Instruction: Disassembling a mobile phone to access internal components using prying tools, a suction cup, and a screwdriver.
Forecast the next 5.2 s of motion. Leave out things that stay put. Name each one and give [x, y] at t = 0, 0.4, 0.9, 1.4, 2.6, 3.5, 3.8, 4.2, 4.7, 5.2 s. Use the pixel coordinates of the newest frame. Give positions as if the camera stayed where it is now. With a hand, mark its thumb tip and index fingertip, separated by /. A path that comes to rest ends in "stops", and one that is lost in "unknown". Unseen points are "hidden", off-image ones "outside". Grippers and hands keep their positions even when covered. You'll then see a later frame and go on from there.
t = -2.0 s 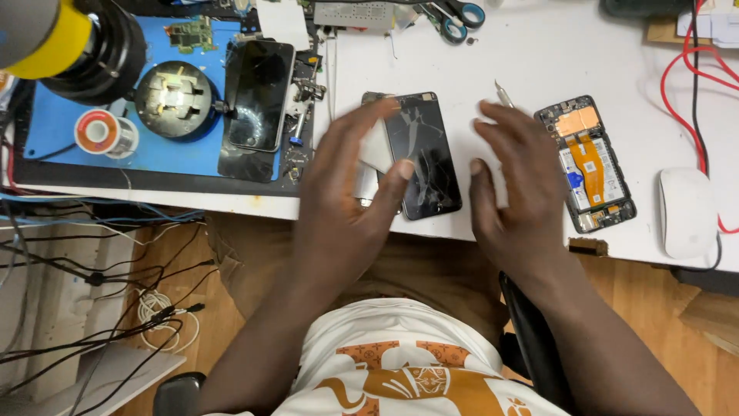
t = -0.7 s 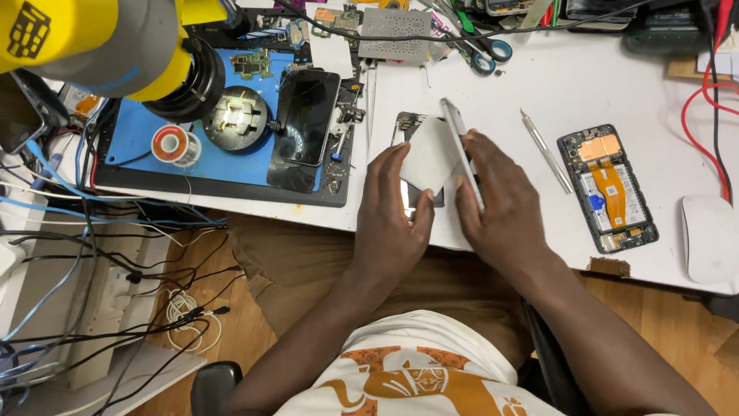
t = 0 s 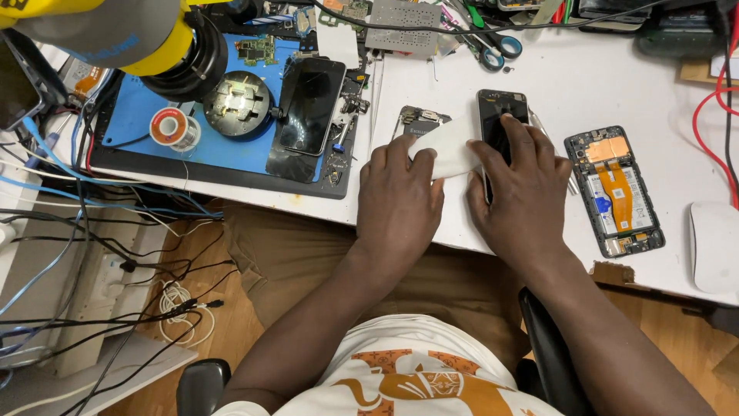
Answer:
folded white tissue: [448, 148] [443, 149] [455, 174] [454, 167] [545, 233] [582, 231] [575, 250] [630, 169] stops
open silver phone housing with black battery: [418, 129] [418, 127] [430, 143] [406, 129] [389, 129] stops
open black phone with orange flex cable: [613, 192] [613, 192] [613, 192] [613, 192] [613, 192] [609, 167] [605, 160] outside outside outside
left hand: [435, 180]/[428, 155] [429, 188]/[416, 142] [427, 186]/[416, 139] [427, 159]/[393, 128] [528, 178]/[518, 107] [553, 266]/[570, 243] [543, 263]/[550, 255] [528, 251]/[548, 256] [540, 254]/[552, 249] [542, 255]/[555, 248]
right hand: [479, 177]/[473, 147] [472, 183]/[455, 157] [471, 190]/[463, 182] [471, 190]/[460, 177] [543, 261]/[542, 244] [591, 187]/[622, 157] [582, 176]/[615, 152] [713, 149]/outside outside outside

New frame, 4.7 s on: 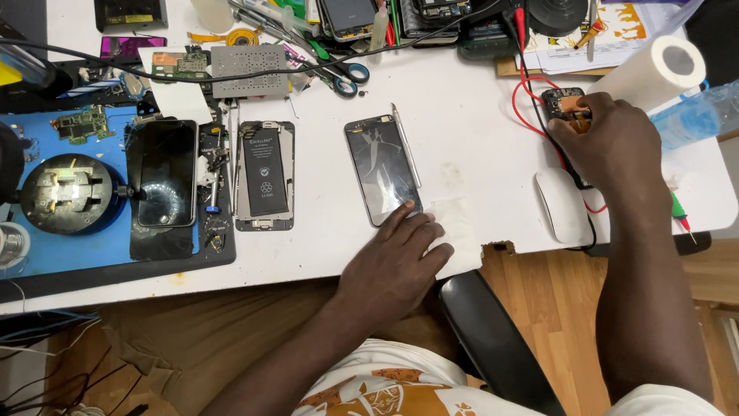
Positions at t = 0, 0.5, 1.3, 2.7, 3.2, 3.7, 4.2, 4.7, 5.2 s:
phone with cracked black screen: [382, 169] [382, 169] [382, 169] [398, 197] [383, 188] [356, 180] [354, 187] stops
open black phone with orange flex cable: [572, 125] [586, 122] [556, 133] stops
left hand: [434, 258]/[442, 251] [435, 259]/[443, 250] [423, 257]/[422, 217] [406, 203]/[400, 190] [402, 213]/[397, 205] [375, 232]/[377, 227] [339, 233]/[358, 227] [345, 240]/[355, 239] [345, 242]/[358, 244]
right hand: [558, 126]/[579, 109] [566, 132]/[589, 103] [443, 219]/[435, 198] [377, 203]/[379, 172] [375, 193]/[370, 163] [390, 175]/[363, 165] [351, 137]/[338, 124] [244, 9]/[263, 4] [247, 13]/[264, 8]

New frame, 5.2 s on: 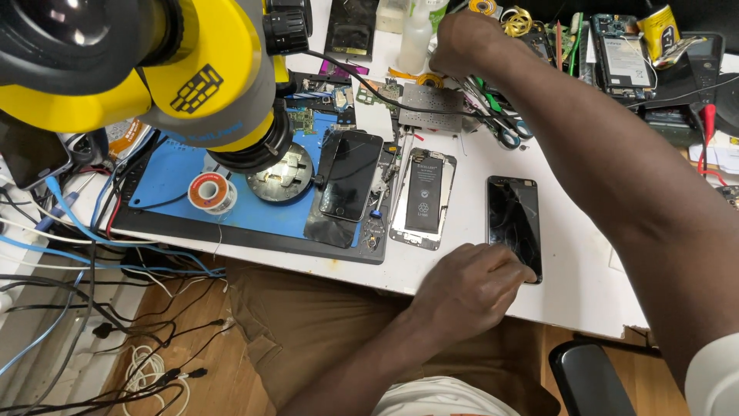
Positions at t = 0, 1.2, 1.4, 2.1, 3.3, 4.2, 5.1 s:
phone with cracked black screen: [514, 228] [514, 228] [520, 259] [573, 206] [558, 212] [556, 203] [553, 200]
left hand: [509, 274]/[527, 280] [540, 313]/[543, 272] [522, 314]/[547, 307] [609, 218]/[632, 195] [592, 224]/[610, 203] [592, 215]/[608, 194] [594, 208]/[609, 184]
right hand: [441, 61]/[454, 59] outside/[490, 11] [556, 18]/[574, 20] [702, 241]/outside [620, 237]/[708, 243] [653, 241]/[669, 241] [705, 231]/outside

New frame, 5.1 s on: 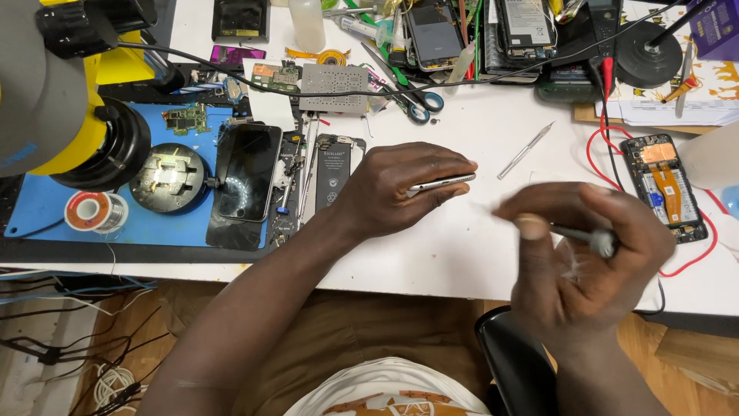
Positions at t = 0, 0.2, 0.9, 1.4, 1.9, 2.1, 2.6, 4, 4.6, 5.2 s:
phone with cracked black screen: [441, 183] [438, 183] [439, 204] [435, 168] [424, 153] [429, 155] [428, 176] [410, 155] [409, 156] [415, 160]
silver craft knife: [525, 150] [525, 150] [525, 150] [525, 150] [525, 150] [525, 150] hidden [516, 138] [513, 145] [520, 165]
gray precision screwdriver: [568, 232] [481, 217] [462, 233] [514, 194] [480, 181] [481, 175] [447, 206] stops
left hand: [465, 191]/[474, 165] [466, 192]/[476, 149] [460, 199]/[486, 168] [462, 173]/[453, 121] [449, 158]/[434, 109] [450, 162]/[448, 137] [454, 189]/[459, 173] [443, 158]/[442, 140] stops
right hand: [531, 216]/[560, 196] [478, 201]/[473, 188] [473, 217]/[475, 210] [498, 194]/[498, 189] [479, 186]/[476, 185] [476, 184]/[483, 166] [533, 160]/[513, 144] [466, 151]/[501, 132] [461, 157]/[494, 136] [463, 169]/[498, 160]

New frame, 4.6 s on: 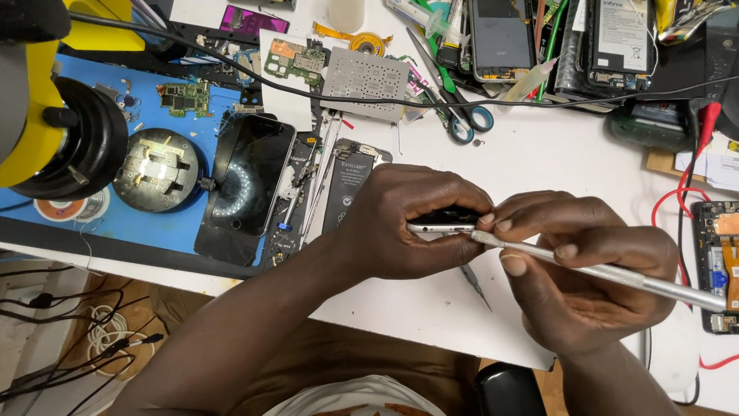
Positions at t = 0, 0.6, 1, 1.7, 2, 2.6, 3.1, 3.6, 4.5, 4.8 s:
silver craft knife: [598, 270] [600, 298] [591, 313] [574, 328] [572, 322] [585, 294] [591, 290] [587, 281] [588, 335] [599, 309]
left hand: [488, 241]/[489, 217] [486, 241]/[491, 222] [482, 233]/[490, 218] [469, 230]/[489, 217] [474, 230]/[489, 219] [479, 231]/[488, 217] [489, 236]/[490, 219] [492, 245]/[487, 220] [494, 240]/[499, 216] [493, 246]/[494, 220]
right hand: [516, 256]/[574, 253] [515, 273]/[571, 283] [505, 277]/[554, 297] [503, 281]/[543, 309] [502, 275]/[546, 307] [512, 266]/[556, 285] [514, 265]/[557, 281] [509, 262]/[571, 267] [514, 280]/[563, 306] [509, 281]/[580, 285]

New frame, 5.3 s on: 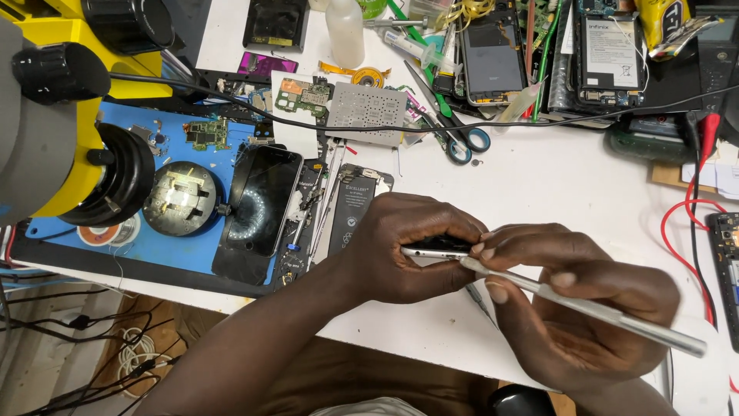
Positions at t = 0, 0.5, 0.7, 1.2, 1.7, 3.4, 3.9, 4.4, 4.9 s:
phone with cracked black screen: [436, 247] [452, 262] [469, 313] outside [428, 364] [415, 331] [417, 331] [412, 337] [422, 335]
silver craft knife: [581, 306] [625, 341] outside [561, 229] [567, 248] stops
orange suction cup: hidden hidden hidden hidden hidden hidden hidden outside [426, 328]
left hand: [482, 268]/[481, 244] [492, 279]/[495, 260] [529, 351]/[517, 321] outside outside unknown
right hand: [496, 289]/[567, 283] [532, 314]/[609, 318] [703, 308]/outside [551, 257]/[569, 250] [484, 337]/[455, 299] [435, 299]/[447, 249] [444, 303]/[451, 254] [426, 302]/[429, 269] [445, 293]/[444, 263]

